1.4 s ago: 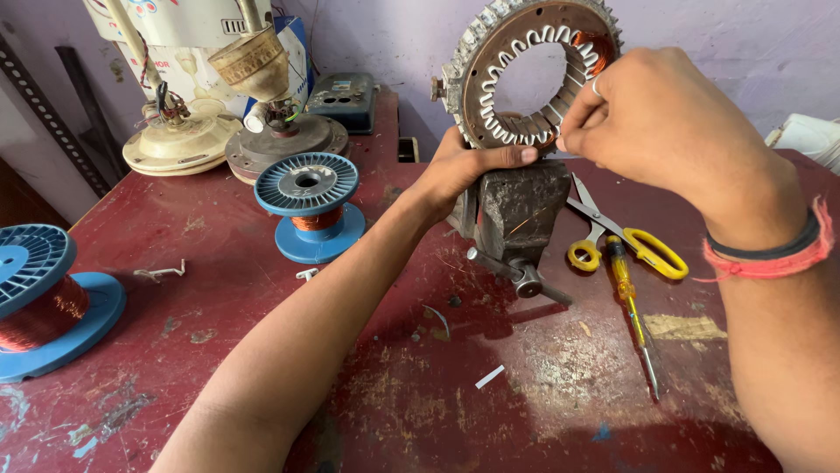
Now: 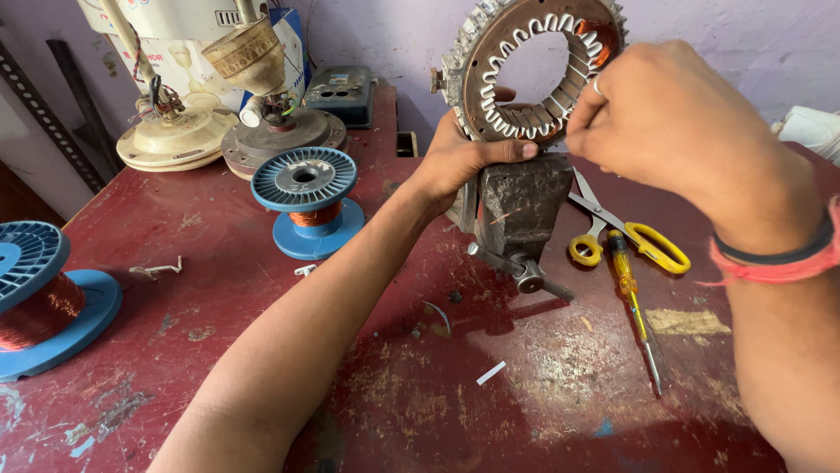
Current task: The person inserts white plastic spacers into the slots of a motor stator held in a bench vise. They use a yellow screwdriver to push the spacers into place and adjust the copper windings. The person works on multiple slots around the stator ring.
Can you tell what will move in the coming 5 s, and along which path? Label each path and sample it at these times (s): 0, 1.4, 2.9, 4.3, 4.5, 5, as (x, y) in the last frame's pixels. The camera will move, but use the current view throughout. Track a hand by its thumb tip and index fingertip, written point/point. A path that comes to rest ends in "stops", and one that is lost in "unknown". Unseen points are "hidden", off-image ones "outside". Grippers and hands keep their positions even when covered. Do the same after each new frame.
thin copper wire strand: (567, 134) (591, 89) (552, 141) (551, 139) (554, 140) (571, 152)
right hand: (578, 132)/(572, 123) (613, 83)/(664, 25) (557, 136)/(547, 65) (564, 136)/(576, 129) (572, 137)/(581, 136) (582, 161)/(590, 148)

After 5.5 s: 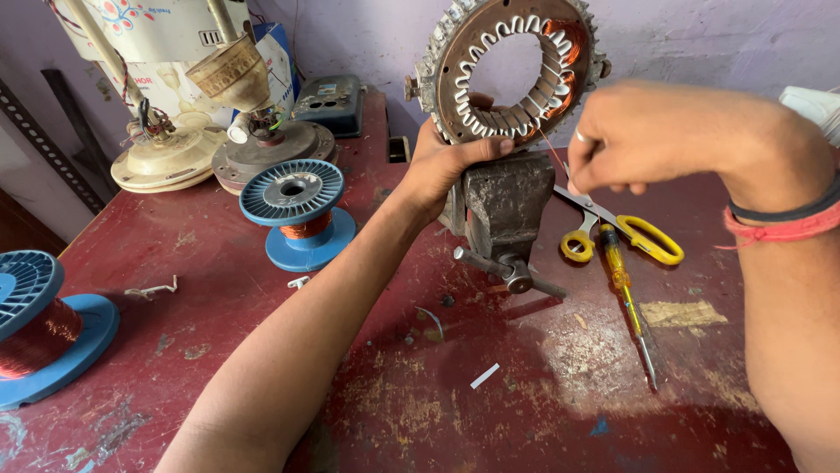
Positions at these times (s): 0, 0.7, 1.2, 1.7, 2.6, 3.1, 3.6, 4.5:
yellow screwdriver: (626, 293) (626, 293) (626, 293) (626, 293) (635, 302) (729, 118) (654, 129) (633, 140)
thin copper wire strand: (555, 155) (536, 141) (539, 146) (547, 158) stops
right hand: (576, 187)/(585, 190) (544, 126)/(527, 56) (541, 136)/(518, 80) (529, 135)/(523, 89) (601, 259)/(625, 267) (794, 113)/(761, 114) (689, 151)/(728, 123) (591, 141)/(627, 125)

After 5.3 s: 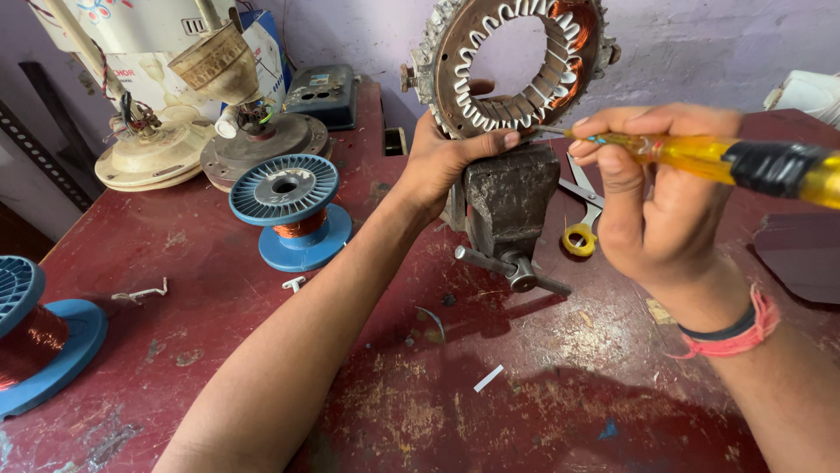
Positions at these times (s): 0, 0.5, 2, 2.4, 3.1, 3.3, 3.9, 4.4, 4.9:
yellow screwdriver: (676, 151) (676, 168) (616, 197) (622, 196) (621, 186) (636, 197) (658, 226) (643, 238) (623, 240)
left hand: (513, 141)/(492, 90) (510, 141)/(489, 91) (510, 142)/(495, 95) (510, 143)/(495, 96) (512, 143)/(492, 91) (511, 141)/(491, 90) (507, 140)/(494, 101) (507, 141)/(501, 119) (505, 141)/(499, 119)
right hand: (609, 148)/(647, 127) (618, 161)/(662, 140) (566, 161)/(601, 153) (565, 164)/(601, 153) (560, 149)/(595, 149) (568, 158)/(608, 153) (560, 181)/(589, 169) (544, 190)/(567, 178) (536, 184)/(556, 176)

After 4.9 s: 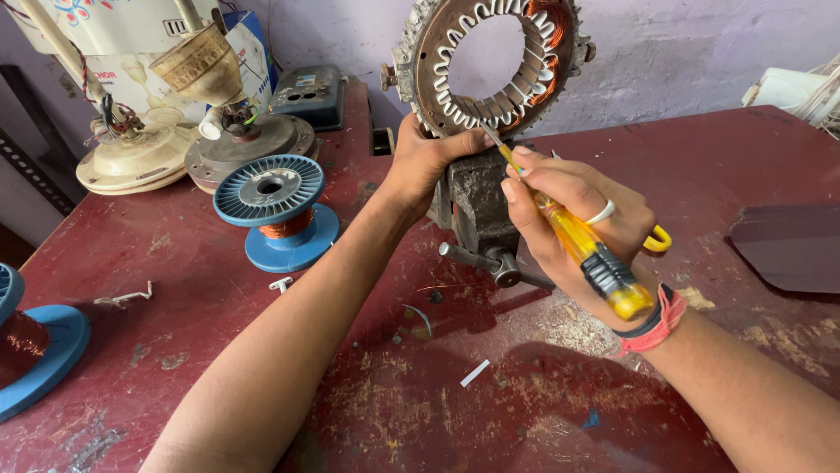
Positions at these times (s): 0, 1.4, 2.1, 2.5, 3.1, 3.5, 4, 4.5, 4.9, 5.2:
yellow screwdriver: (567, 226) (533, 204) (539, 225) (530, 203) (581, 242) (610, 222) (610, 232) (610, 234) (619, 233) (628, 226)
right hand: (513, 180)/(532, 172) (490, 162)/(501, 161) (494, 176)/(506, 175) (487, 157)/(503, 161) (527, 187)/(536, 188) (552, 174)/(561, 177) (550, 187)/(562, 185) (547, 185)/(562, 188) (557, 183)/(571, 186) (563, 176)/(580, 178)

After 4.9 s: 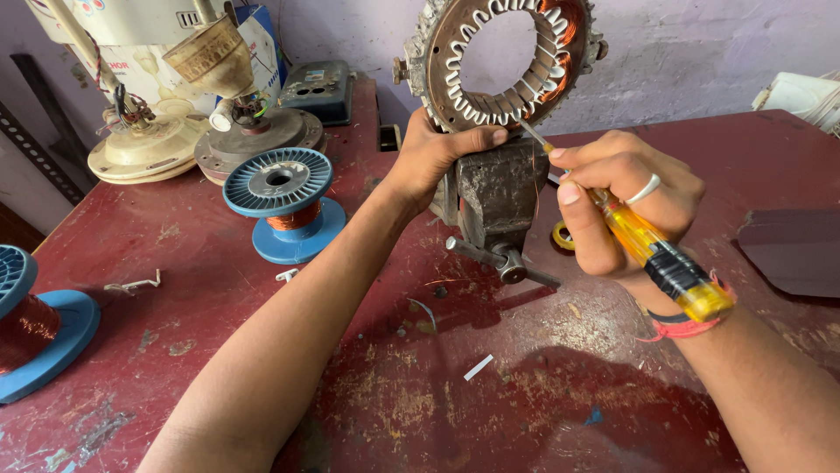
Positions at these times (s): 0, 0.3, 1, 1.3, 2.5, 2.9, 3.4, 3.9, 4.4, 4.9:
yellow screwdriver: (627, 226) (636, 219) (726, 83) (639, 168) hidden hidden (571, 183) stops
thin copper wire strand: (537, 184) (537, 184) (537, 184) (537, 184) (536, 177) (532, 167) (541, 158) (532, 145) (433, 235) (485, 256)
left hand: (499, 137)/(497, 116) (500, 137)/(496, 114) (471, 117)/(476, 68) (378, 63)/(470, 67) (391, 35)/(471, 33) (396, 30)/(478, 36) (392, 43)/(473, 40) (387, 28)/(477, 28) (398, 33)/(463, 43) (366, 29)/(371, 51)
right hand: (566, 175)/(581, 178) (573, 169)/(589, 171) (688, 82)/(689, 98) (618, 147)/(638, 136) (547, 157)/(529, 129) (533, 172)/(538, 176) (556, 182)/(546, 147) (518, 171)/(529, 126) (550, 188)/(527, 167) (498, 261)/(497, 259)

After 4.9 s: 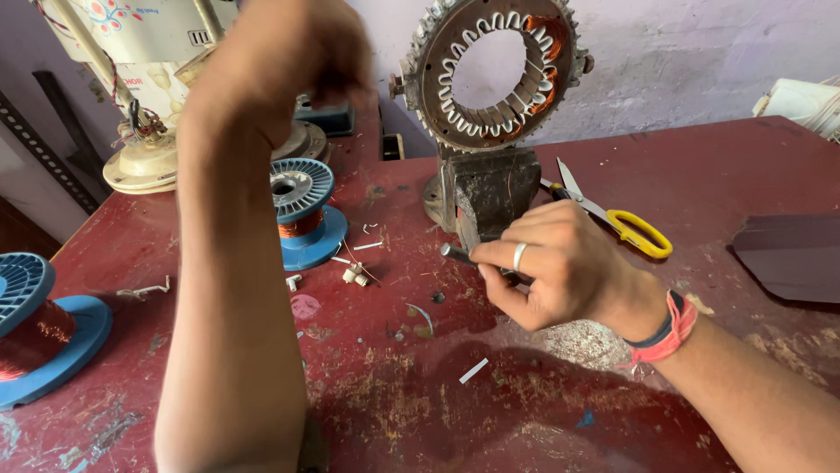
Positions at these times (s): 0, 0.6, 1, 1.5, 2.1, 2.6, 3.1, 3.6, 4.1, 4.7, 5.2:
thin copper wire strand: (475, 260) (468, 267) (475, 259) (535, 202) (528, 127) (523, 112) (522, 118) (523, 120) (523, 113) (513, 105) (533, 108)
left hand: (360, 46)/(366, 66) (485, 182)/(502, 148) (479, 168)/(515, 152) (488, 181)/(506, 153) (495, 150)/(498, 144) (364, 7)/(373, 16) (515, 175)/(489, 146) (492, 131)/(485, 125) outside/(380, 58) (409, 29)/(475, 40) (398, 26)/(480, 49)
right hand: (487, 265)/(485, 263) (473, 281)/(482, 273) (483, 269)/(490, 262) (599, 173)/(557, 177) (569, 125)/(568, 118) (544, 140)/(537, 115) (550, 141)/(541, 113) (569, 128)/(576, 120) (541, 140)/(536, 126) (530, 119)/(520, 79) (535, 114)/(540, 113)

